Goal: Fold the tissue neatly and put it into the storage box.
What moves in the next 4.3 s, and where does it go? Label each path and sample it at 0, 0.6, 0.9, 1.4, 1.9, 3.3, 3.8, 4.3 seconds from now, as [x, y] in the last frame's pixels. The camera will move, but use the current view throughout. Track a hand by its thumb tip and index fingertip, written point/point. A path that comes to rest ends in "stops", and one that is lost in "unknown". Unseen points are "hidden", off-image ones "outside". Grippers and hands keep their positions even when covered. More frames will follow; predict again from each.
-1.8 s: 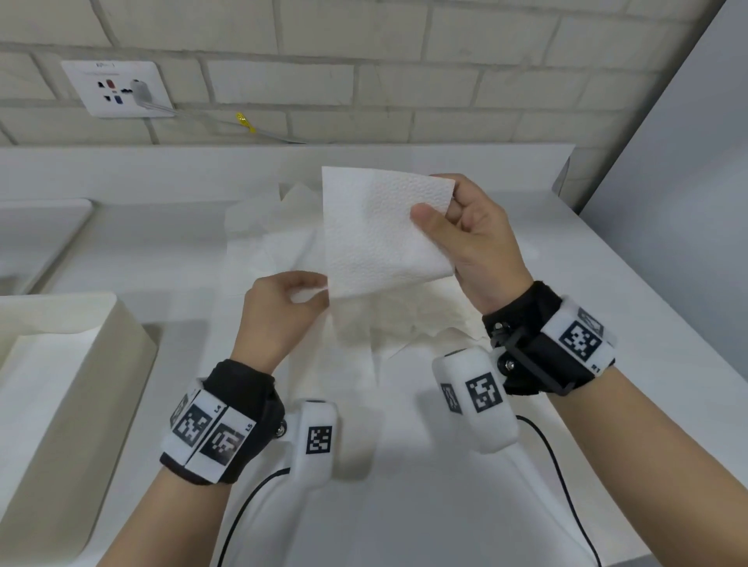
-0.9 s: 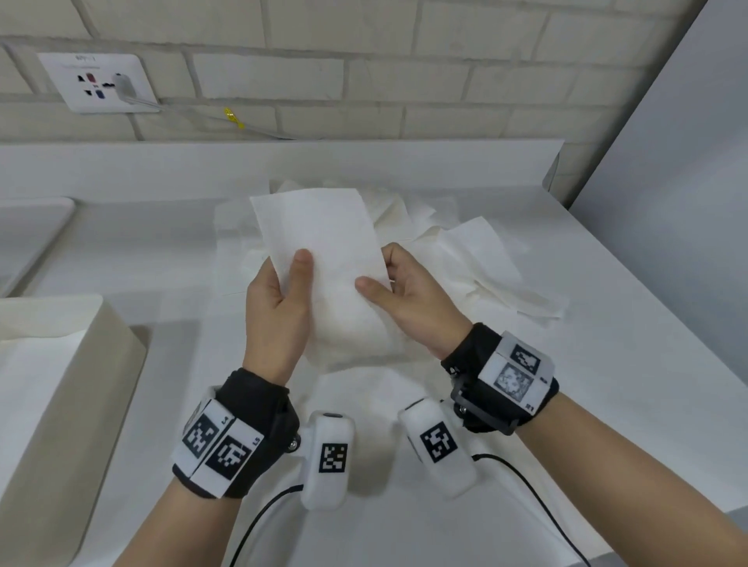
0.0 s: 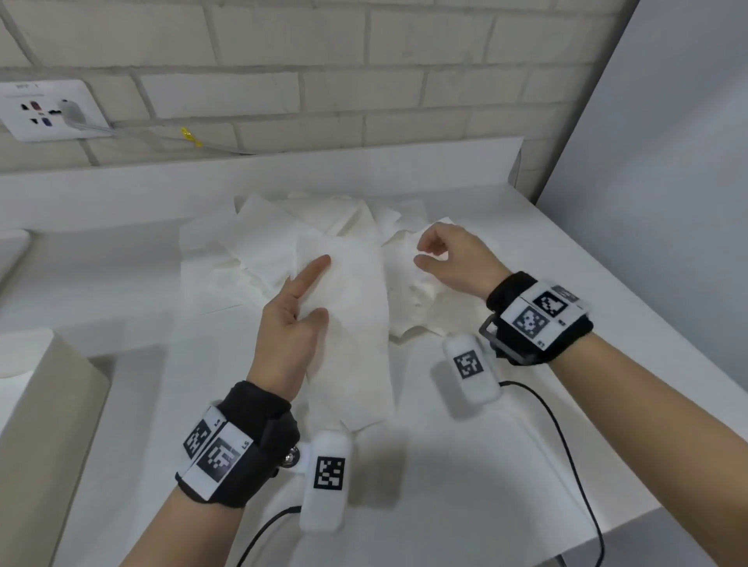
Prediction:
white tissue stack: [347, 330] [337, 337] [334, 334] [320, 321] [316, 322] [257, 305] [191, 293] [160, 291]
creased white tissue: [438, 256] [431, 250] [420, 238] [348, 269] [334, 283] hidden hidden hidden
left hand: [324, 316]/[332, 258] [310, 322]/[319, 270] [312, 306]/[309, 265] [303, 253]/[344, 260] [299, 271]/[326, 284] [248, 323]/[230, 289] [177, 326]/[153, 299] [136, 315]/[105, 297]
right hand: [414, 255]/[418, 249] [444, 256]/[446, 262] [443, 220]/[454, 238] [350, 237]/[340, 222] [322, 253]/[314, 212] [274, 259]/[283, 251] [216, 304]/[222, 293] [209, 301]/[212, 286]

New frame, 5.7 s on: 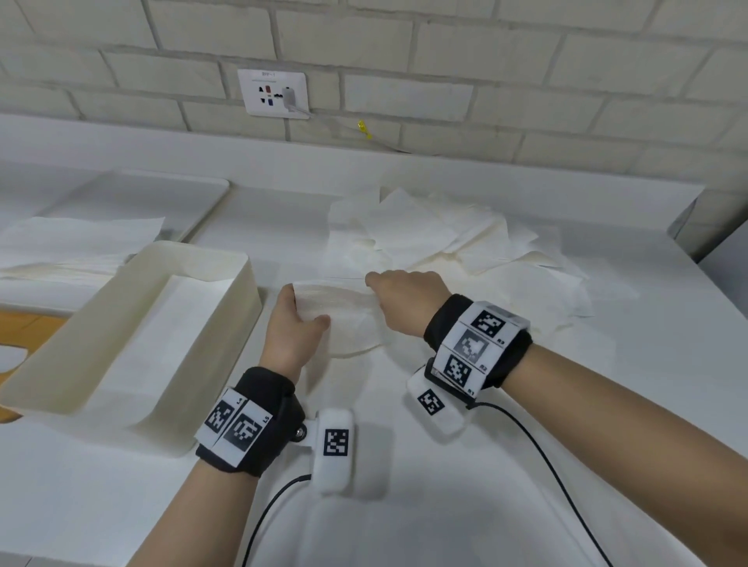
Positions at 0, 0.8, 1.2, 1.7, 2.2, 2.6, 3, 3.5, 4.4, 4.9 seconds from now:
white tissue stack: [341, 316] [357, 276] [347, 288] [341, 286] [176, 291] [177, 326] [177, 329] [173, 334] [192, 298] [192, 298]
white tissue stack: hidden hidden hidden hidden hidden hidden hidden hidden [479, 346] [500, 330]
left hand: [325, 315]/[315, 289] [354, 298]/[341, 284] [312, 272]/[310, 272] [317, 334]/[279, 227] [123, 359]/[134, 319] [112, 375]/[133, 366] [139, 385]/[133, 377] [176, 387]/[182, 373] [482, 346]/[477, 330] [497, 316]/[499, 294]
right hand: [392, 291]/[372, 284] [366, 265]/[360, 247] [359, 251]/[361, 241] [352, 238]/[350, 188] [224, 218]/[196, 220] [209, 261]/[191, 264] [219, 294]/[226, 293] [186, 284]/[185, 298] [500, 344]/[495, 336] [527, 292]/[522, 294]

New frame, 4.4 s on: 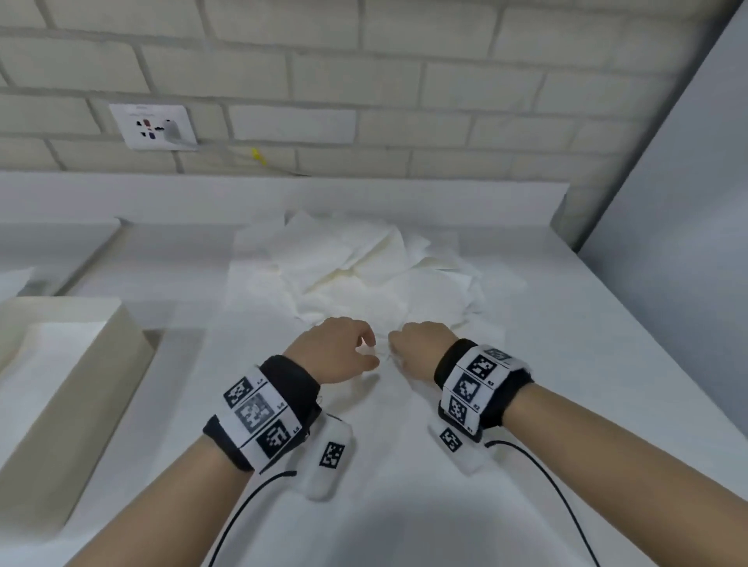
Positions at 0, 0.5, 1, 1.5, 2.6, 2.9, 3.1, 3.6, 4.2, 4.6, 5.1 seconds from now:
white tissue stack: [381, 357] [394, 338] [397, 304] [403, 289] [370, 306] [382, 308] [380, 299] [370, 312] [362, 342] [389, 363] [379, 359]
embossed white tissue: hidden hidden hidden hidden hidden hidden hidden [460, 328] [463, 322] [420, 267] [358, 272]
left hand: [378, 356]/[375, 341] [391, 325]/[393, 303] [393, 267]/[395, 277] [393, 259]/[391, 262] [349, 273]/[375, 279] [355, 253]/[378, 261] [346, 258]/[369, 261] [347, 291]/[364, 286] [335, 312]/[322, 269] [367, 285]/[396, 284] [350, 263]/[364, 294]
right hand: [401, 351]/[399, 343] [410, 299]/[407, 302] [400, 262]/[402, 255] [415, 219]/[421, 236] [386, 237]/[385, 247] [400, 246]/[417, 256] [397, 243]/[399, 252] [466, 294]/[471, 283] [475, 313]/[484, 289] [437, 244]/[447, 221] [340, 315]/[351, 246]

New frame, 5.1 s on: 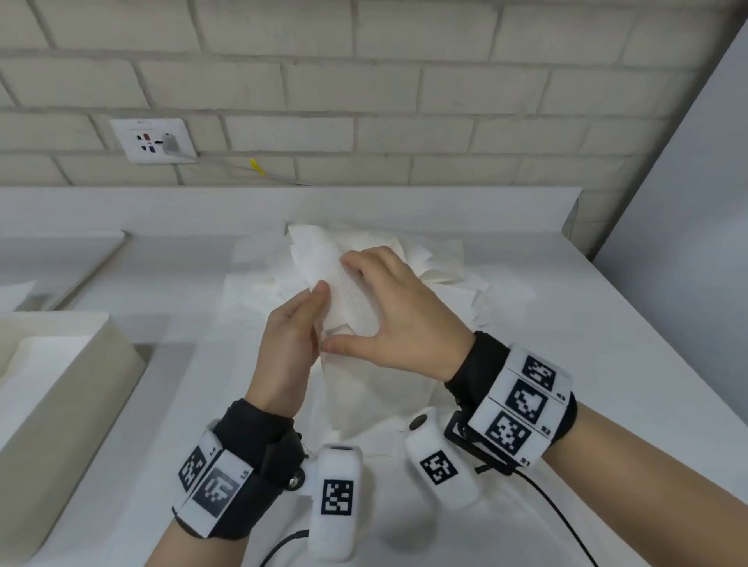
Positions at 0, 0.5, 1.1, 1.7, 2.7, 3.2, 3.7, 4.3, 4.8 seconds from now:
white tissue stack: [362, 380] [336, 362] [311, 333] [334, 320] [368, 333] [363, 344] [357, 348] [352, 337] [356, 368]
embossed white tissue: [339, 286] [347, 261] [362, 318] hidden hidden hidden hidden hidden hidden
creased white tissue: hidden hidden hidden hidden [477, 354] [501, 323] [412, 292] [357, 270] [399, 246]
left hand: [331, 277]/[348, 310] [312, 292]/[332, 304] [280, 261]/[326, 266] [301, 271]/[326, 272] [347, 308]/[355, 293] [339, 313]/[294, 245] [343, 284]/[361, 271] [318, 284]/[351, 294] [375, 328]/[372, 307]
right hand: [321, 332]/[336, 259] [393, 222]/[371, 224] [364, 238]/[367, 246] [344, 277]/[360, 254] [479, 368]/[492, 331] [502, 286]/[503, 282] [419, 249]/[419, 259] [410, 255]/[389, 229] [441, 194]/[435, 179]

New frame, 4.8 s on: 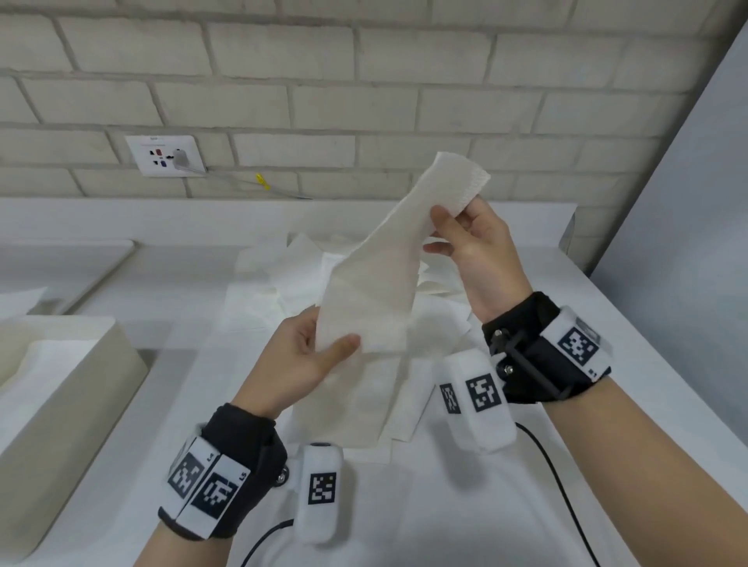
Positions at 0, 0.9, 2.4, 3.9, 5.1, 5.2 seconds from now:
white tissue stack: [348, 374] [312, 321] [148, 312] [185, 380] outside outside
creased white tissue: [392, 257] [316, 309] hidden hidden hidden hidden
left hand: [367, 335]/[365, 315] [286, 286]/[307, 284] [145, 356]/[123, 334] [175, 386]/[154, 365] outside outside
right hand: [431, 209]/[425, 195] [325, 287]/[337, 271] [184, 335]/[197, 311] [229, 342]/[216, 336] [82, 267]/[51, 273] [87, 296]/[58, 308]

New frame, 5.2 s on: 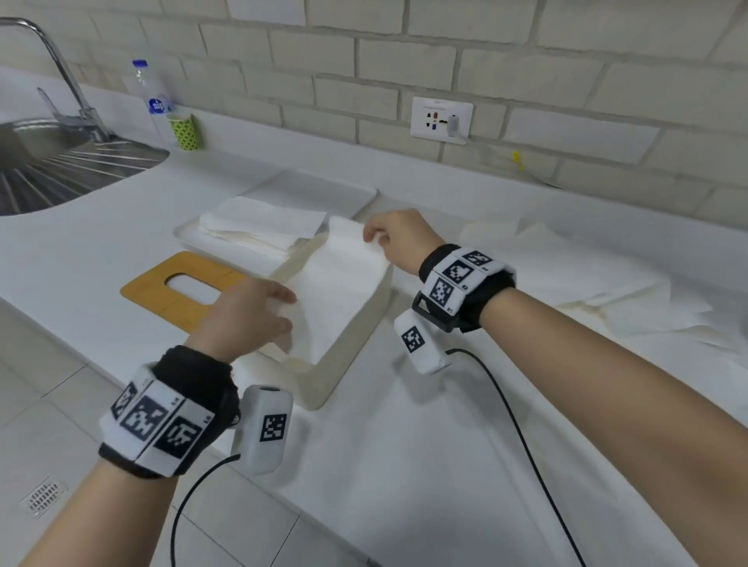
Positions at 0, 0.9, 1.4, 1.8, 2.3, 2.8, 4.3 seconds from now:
white tissue stack: [331, 289] [325, 313] [327, 318] [330, 306] stops
long white tissue: hidden hidden hidden hidden hidden [609, 382] [615, 398]
left hand: [285, 324]/[295, 300] [293, 330]/[288, 332] [304, 365]/[338, 326] [340, 320]/[345, 298] [528, 384]/[524, 362] [599, 406]/[601, 375] [609, 344]/[622, 300]
right hand: [390, 235]/[366, 238] [356, 285]/[353, 279] [354, 305]/[317, 288] [358, 267]/[349, 258] [565, 484]/[572, 434] [641, 382]/[660, 392] [737, 302]/outside

